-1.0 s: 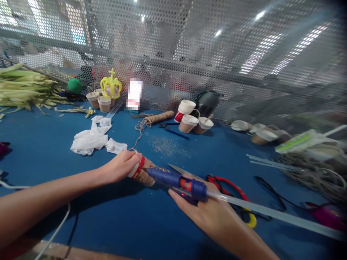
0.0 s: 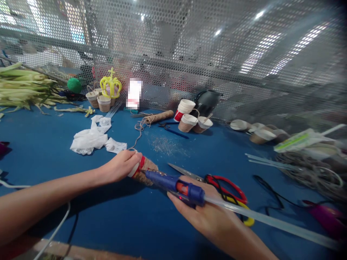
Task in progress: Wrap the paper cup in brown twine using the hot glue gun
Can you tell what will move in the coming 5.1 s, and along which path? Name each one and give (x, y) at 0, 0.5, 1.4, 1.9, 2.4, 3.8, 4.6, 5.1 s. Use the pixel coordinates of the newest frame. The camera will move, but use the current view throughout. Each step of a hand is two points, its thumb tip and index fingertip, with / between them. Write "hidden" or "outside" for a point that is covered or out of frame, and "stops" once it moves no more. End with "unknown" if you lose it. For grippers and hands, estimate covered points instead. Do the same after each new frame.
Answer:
blue hot glue gun: (179, 188) (179, 187) (185, 183) (187, 183) (186, 182) (187, 175) stops
left hand: (145, 153)/(144, 169) (145, 154)/(145, 170) (145, 159)/(141, 175) (143, 161)/(134, 175) (143, 160)/(133, 173) (141, 165)/(133, 175) stops
right hand: (172, 192)/(175, 197) (174, 191)/(173, 194) (180, 187)/(175, 193) (179, 189)/(173, 191) (183, 189)/(173, 189) (176, 184)/(176, 190) (176, 184)/(197, 204) (176, 182)/(196, 203)

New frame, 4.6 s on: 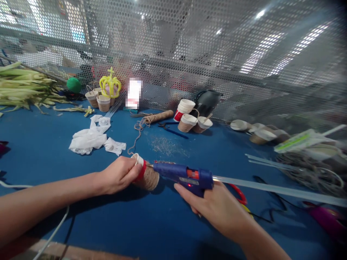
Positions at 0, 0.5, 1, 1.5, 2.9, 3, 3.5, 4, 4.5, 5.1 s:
blue hot glue gun: (187, 176) (185, 175) (189, 179) (187, 179) (185, 187) (184, 190) (185, 188) (183, 190) (187, 181) (184, 176)
left hand: (141, 165)/(132, 176) (141, 165)/(132, 175) (141, 165)/(133, 177) (143, 163)/(135, 176) (143, 158)/(137, 174) (144, 158)/(137, 174) (144, 157)/(137, 173) (143, 158)/(137, 172) (142, 162)/(134, 175) (141, 167)/(133, 178)
right hand: (175, 185)/(195, 205) (174, 183)/(194, 204) (178, 186)/(180, 195) (177, 186)/(180, 196) (177, 190)/(175, 192) (177, 191)/(176, 197) (178, 189)/(179, 196) (176, 192)/(175, 200) (178, 190)/(174, 196) (176, 180)/(173, 183)

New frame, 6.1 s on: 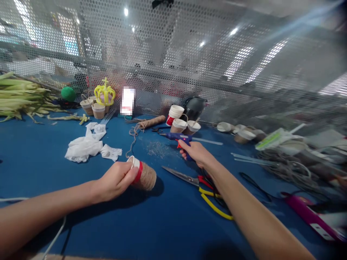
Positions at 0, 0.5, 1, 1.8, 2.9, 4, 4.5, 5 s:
twine-wrapped red and white paper cup: (142, 175) (145, 179) (145, 182) (141, 180) (147, 186) (147, 182) (139, 170) (137, 166)
blue hot glue gun: (180, 139) (174, 146) stops
brown twine strand: (134, 134) (134, 134) (144, 149) (151, 155) (148, 154) (143, 152) (145, 147) (136, 139)
left hand: (137, 168)/(130, 180) (140, 175)/(132, 187) (142, 166)/(137, 184) (140, 161)/(137, 176) (143, 167)/(139, 184) (140, 172)/(129, 188) (135, 152)/(137, 166) (134, 149)/(137, 161)
right hand: (179, 141)/(178, 148) (154, 140)/(152, 153) (142, 149)/(142, 153) (150, 150)/(150, 159) (148, 149)/(149, 158) (142, 156)/(145, 164) (151, 146)/(151, 152) (139, 172)/(142, 149)

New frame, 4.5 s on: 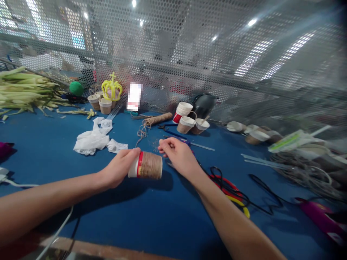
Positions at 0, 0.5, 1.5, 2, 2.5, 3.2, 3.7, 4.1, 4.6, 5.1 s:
twine-wrapped red and white paper cup: (146, 165) (144, 161) (149, 171) (151, 180) (149, 183) (149, 184) (148, 184) (144, 167) stops
blue hot glue gun: (183, 142) (183, 142) (183, 142) (183, 142) (183, 142) (182, 143) (196, 139) (189, 164) (179, 173) (179, 174)
brown twine strand: (152, 143) (145, 134) stops
left hand: (142, 147)/(143, 161) (141, 144)/(144, 156) (146, 161)/(151, 168) (148, 168)/(144, 182) (151, 164)/(138, 177) (150, 165)/(147, 182) (149, 166)/(142, 180) (142, 155)/(139, 170) (141, 153)/(137, 169) (141, 153)/(140, 168)
right hand: (158, 142)/(158, 148) (146, 167)/(149, 144) (160, 167)/(158, 159) (155, 157)/(145, 160) (148, 155)/(138, 161) (181, 146)/(183, 145) (184, 147)/(186, 153) (175, 173)/(187, 185) (174, 183)/(166, 181) (171, 177)/(167, 181)

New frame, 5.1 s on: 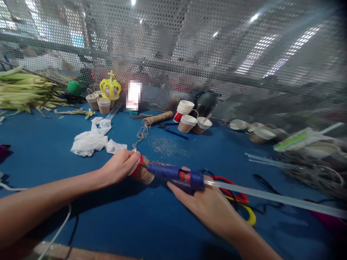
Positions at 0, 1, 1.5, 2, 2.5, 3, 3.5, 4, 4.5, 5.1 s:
blue hot glue gun: (179, 177) (180, 179) (180, 180) (182, 173) (182, 173) (180, 181) (182, 173) (181, 170) (181, 170) (180, 178)
left hand: (140, 154)/(140, 169) (140, 156)/(131, 171) (140, 158)/(130, 172) (139, 161)/(128, 173) (139, 161)/(128, 174) (139, 157)/(128, 170) (139, 160)/(127, 173) (139, 161)/(127, 174) (139, 161)/(128, 173) (139, 157)/(130, 170)
right hand: (171, 180)/(167, 184) (175, 184)/(167, 185) (172, 185)/(167, 182) (176, 178)/(171, 180) (178, 181)/(169, 180) (173, 183)/(169, 189) (175, 178)/(171, 182) (172, 175)/(178, 189) (172, 176)/(184, 194) (176, 188)/(168, 187)

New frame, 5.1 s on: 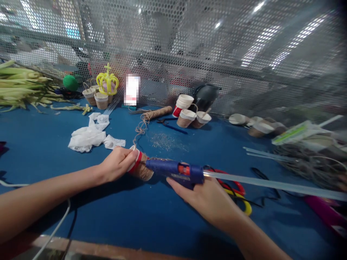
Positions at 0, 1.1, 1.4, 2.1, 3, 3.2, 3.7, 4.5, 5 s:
twine-wrapped red and white paper cup: (141, 165) (142, 166) (142, 167) (145, 166) (145, 174) (145, 175) (147, 178) stops
blue hot glue gun: (178, 171) (179, 164) (176, 160) (182, 134) (181, 137) stops
brown twine strand: (142, 128) (142, 128) (142, 128) (142, 128) (156, 142) (155, 144) (152, 146) (156, 144) (153, 145)
left hand: (137, 151)/(128, 165) (138, 154)/(127, 166) (138, 155)/(127, 168) (138, 157)/(128, 170) (143, 153)/(138, 171) (143, 154)/(137, 173) (142, 158)/(129, 177) (143, 158)/(132, 175) (140, 164)/(126, 179)
right hand: (174, 181)/(166, 180) (176, 170)/(167, 174) (169, 166)/(172, 173) (179, 134)/(179, 136) (157, 135)/(160, 142) (157, 137)/(158, 142) (152, 142)/(154, 148) (157, 137)/(158, 144) (150, 144)/(153, 151)

